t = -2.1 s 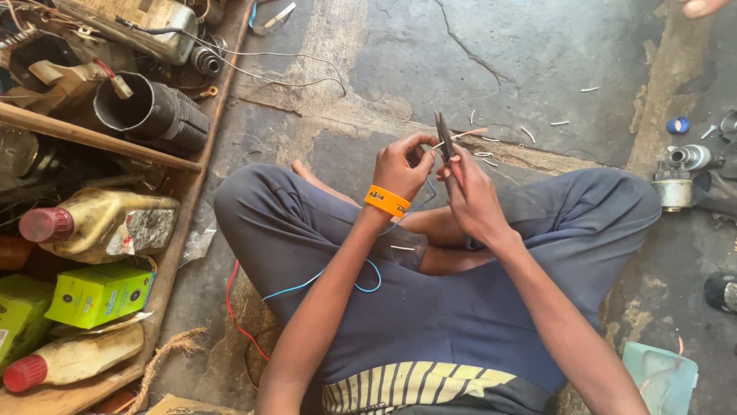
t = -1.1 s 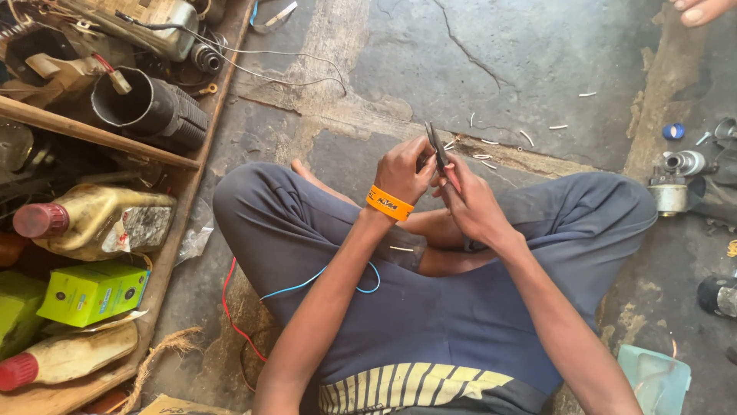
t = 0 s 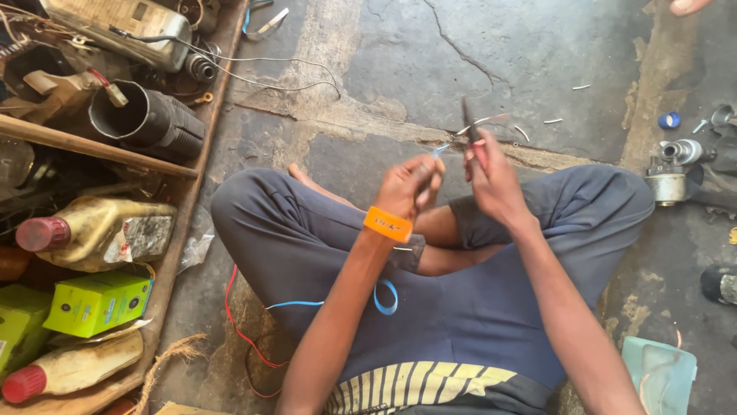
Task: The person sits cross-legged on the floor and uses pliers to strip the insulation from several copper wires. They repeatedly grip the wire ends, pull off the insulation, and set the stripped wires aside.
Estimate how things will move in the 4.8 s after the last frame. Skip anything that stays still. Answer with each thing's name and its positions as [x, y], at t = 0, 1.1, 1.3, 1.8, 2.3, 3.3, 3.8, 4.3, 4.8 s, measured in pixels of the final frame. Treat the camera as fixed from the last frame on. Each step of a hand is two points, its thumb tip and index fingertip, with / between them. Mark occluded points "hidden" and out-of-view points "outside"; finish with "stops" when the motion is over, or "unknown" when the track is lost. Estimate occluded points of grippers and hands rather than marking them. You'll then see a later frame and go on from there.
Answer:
red-handled needle-nose pliers: [474, 138] [456, 158] [453, 156] [447, 155] [455, 152] [481, 160] [514, 145] [470, 170] [446, 165]
blue wire with bare copper end: [435, 154] [438, 151] [436, 149] [431, 152] [431, 150] [385, 143] [398, 139] [410, 148] [411, 145]
left hand: [430, 160]/[440, 167] [448, 156]/[435, 156] [446, 154]/[431, 157] [444, 154]/[425, 159] [450, 153]/[420, 159] [397, 132]/[378, 147] [403, 140]/[397, 147] [416, 155]/[422, 144] [415, 155]/[417, 136]
right hand: [467, 158]/[465, 138] [453, 176]/[448, 168] [450, 173]/[445, 167] [447, 174]/[441, 165] [451, 169]/[448, 156] [494, 146]/[489, 153] [511, 158]/[504, 150] [474, 179]/[462, 176] [457, 179]/[447, 153]

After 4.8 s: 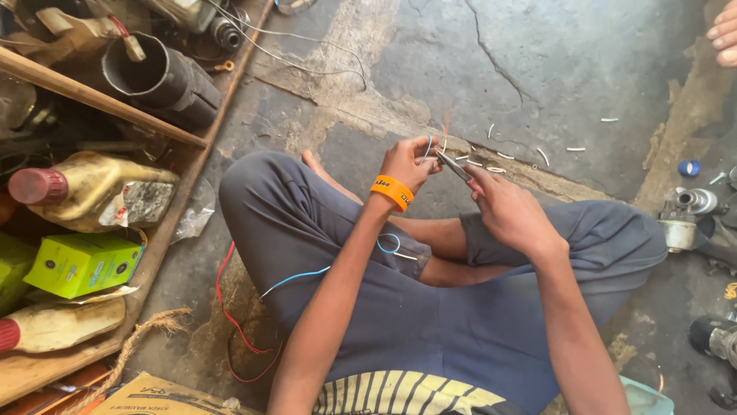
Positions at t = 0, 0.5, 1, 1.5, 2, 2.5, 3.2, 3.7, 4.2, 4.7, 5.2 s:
red-handled needle-nose pliers: [465, 176] [479, 166] [470, 167] [468, 167] [467, 168] [467, 166] [478, 168] [492, 170] [489, 170] [484, 165] [487, 161]
blue wire with bare copper end: [428, 149] [440, 147] [445, 147] [449, 158] [447, 158] [454, 158] [476, 148] [471, 159] [477, 159] [469, 157] [466, 155]
left hand: [432, 159]/[437, 140] [438, 153]/[443, 153] [449, 146]/[449, 141] [449, 157]/[456, 151] [454, 155]/[450, 155] [457, 157]/[454, 152] [475, 136]/[491, 139] [471, 158]/[475, 141] [477, 170]/[466, 160] [478, 170]/[463, 165] [477, 163]/[457, 162]
right hand: [476, 192]/[469, 163] [477, 177]/[473, 176] [476, 190]/[476, 164] [465, 184]/[463, 157] [467, 188]/[464, 158] [464, 186]/[460, 165] [475, 174]/[471, 178] [491, 179]/[485, 187] [483, 189]/[479, 174] [482, 184]/[478, 171] [483, 181]/[478, 168]

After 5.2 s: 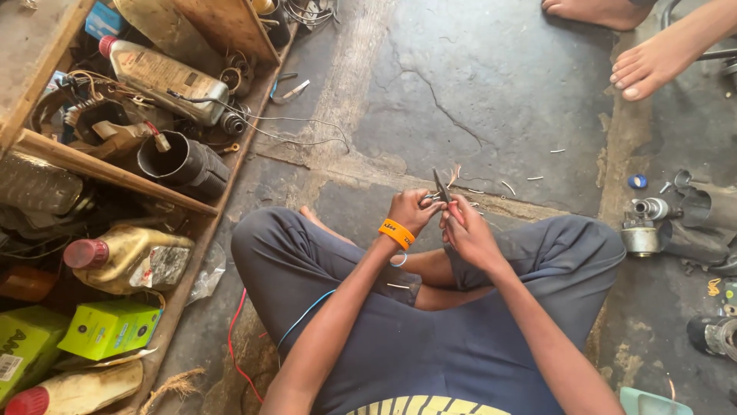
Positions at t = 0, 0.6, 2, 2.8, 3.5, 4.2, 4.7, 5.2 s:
red-handled needle-nose pliers: [447, 199] [452, 198] [456, 197] [452, 197] [451, 197] [458, 186] [458, 193] [456, 200]
blue wire with bare copper end: [431, 198] [426, 197] [377, 172] [396, 184] [429, 213] [436, 235] [385, 201] [385, 191]
left hand: [441, 204]/[426, 206] [444, 203]/[414, 206] [393, 167]/[376, 181] [416, 178]/[388, 199] [446, 214]/[427, 219] [452, 238]/[432, 246] [385, 197]/[394, 202] [395, 199]/[397, 183]
right hand: [447, 216]/[441, 207] [448, 211]/[446, 206] [459, 209]/[453, 204] [454, 204]/[448, 204] [448, 206]/[450, 210] [458, 197]/[459, 208] [460, 193]/[452, 203] [458, 207]/[450, 211]

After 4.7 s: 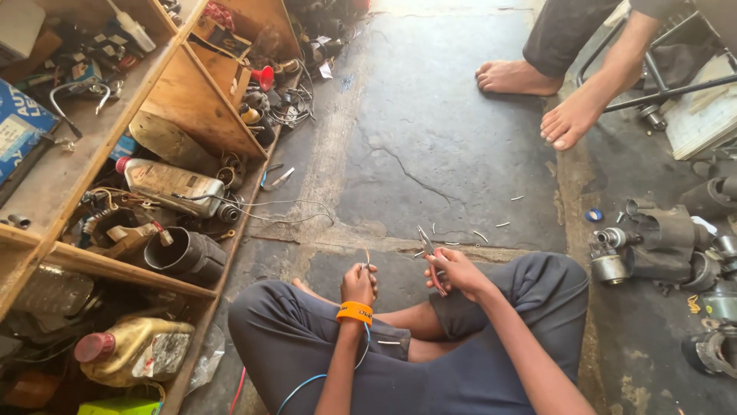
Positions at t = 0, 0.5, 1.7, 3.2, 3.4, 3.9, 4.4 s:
red-handled needle-nose pliers: [431, 252] [427, 259] [404, 276] stops
left hand: [365, 265]/[375, 269] [374, 266]/[374, 251] [380, 267]/[382, 269] [376, 266]/[378, 268] [374, 266]/[373, 267] [371, 267]/[366, 269] [373, 268]/[367, 273]
right hand: [432, 252]/[427, 262] [429, 265]/[425, 270] [403, 285]/[396, 265] [405, 285]/[397, 265] [406, 283]/[395, 263] stops

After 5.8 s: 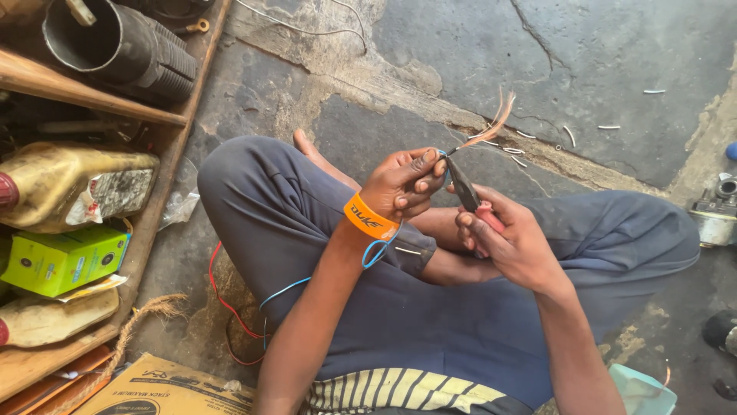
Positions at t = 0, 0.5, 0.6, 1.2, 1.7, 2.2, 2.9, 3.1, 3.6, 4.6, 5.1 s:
red-handled needle-nose pliers: [471, 201] [461, 196] [458, 195] [473, 191] [486, 186] [484, 192] [472, 201] [473, 197] [481, 198] [503, 213] [509, 212]
blue wire with bare copper end: [439, 158] [435, 145] [434, 143] [435, 149] [439, 160] [432, 164] [441, 160] [445, 155] [458, 171] [461, 188] [466, 189]
left hand: [429, 153]/[436, 175] [421, 144]/[429, 161] [418, 144]/[427, 160] [437, 154]/[452, 165] [452, 165]/[458, 174] [449, 163]/[455, 175] [429, 151]/[437, 179] [430, 151]/[438, 179] [447, 176]/[447, 204] [442, 176]/[444, 203] [447, 177]/[454, 205]
right hand: [465, 219]/[457, 187] [455, 210]/[439, 195] [452, 209]/[438, 197] [465, 207]/[465, 169] [480, 197]/[483, 156] [479, 204]/[476, 163] [468, 214]/[473, 177] [467, 212]/[472, 174] [473, 210]/[478, 171] [506, 232]/[494, 194] [502, 227]/[494, 183]

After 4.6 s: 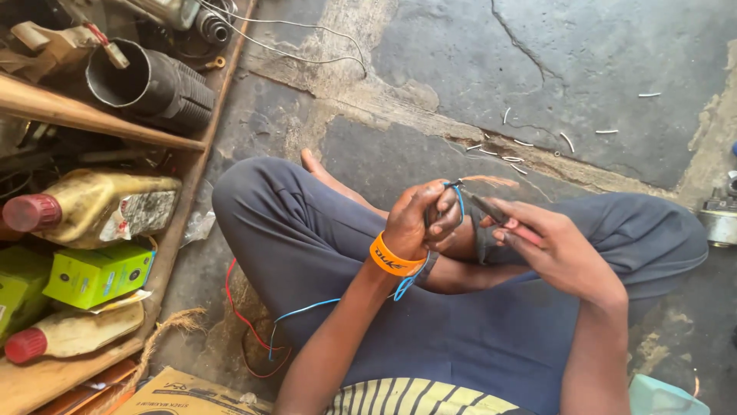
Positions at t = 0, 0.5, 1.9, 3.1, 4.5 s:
red-handled needle-nose pliers: [500, 217] [501, 215] [485, 218] [496, 201] [532, 209]
blue wire with bare copper end: [456, 194] [460, 194] [452, 190] [435, 171] [449, 184]
left hand: [438, 183]/[441, 209] [441, 184]/[449, 210] [435, 180]/[446, 203] [439, 179]/[439, 158] [438, 183]/[437, 177]
right hand: [503, 235]/[490, 200] [497, 229]/[485, 187] [481, 232]/[477, 188] [499, 222]/[490, 178] [520, 228]/[519, 186]

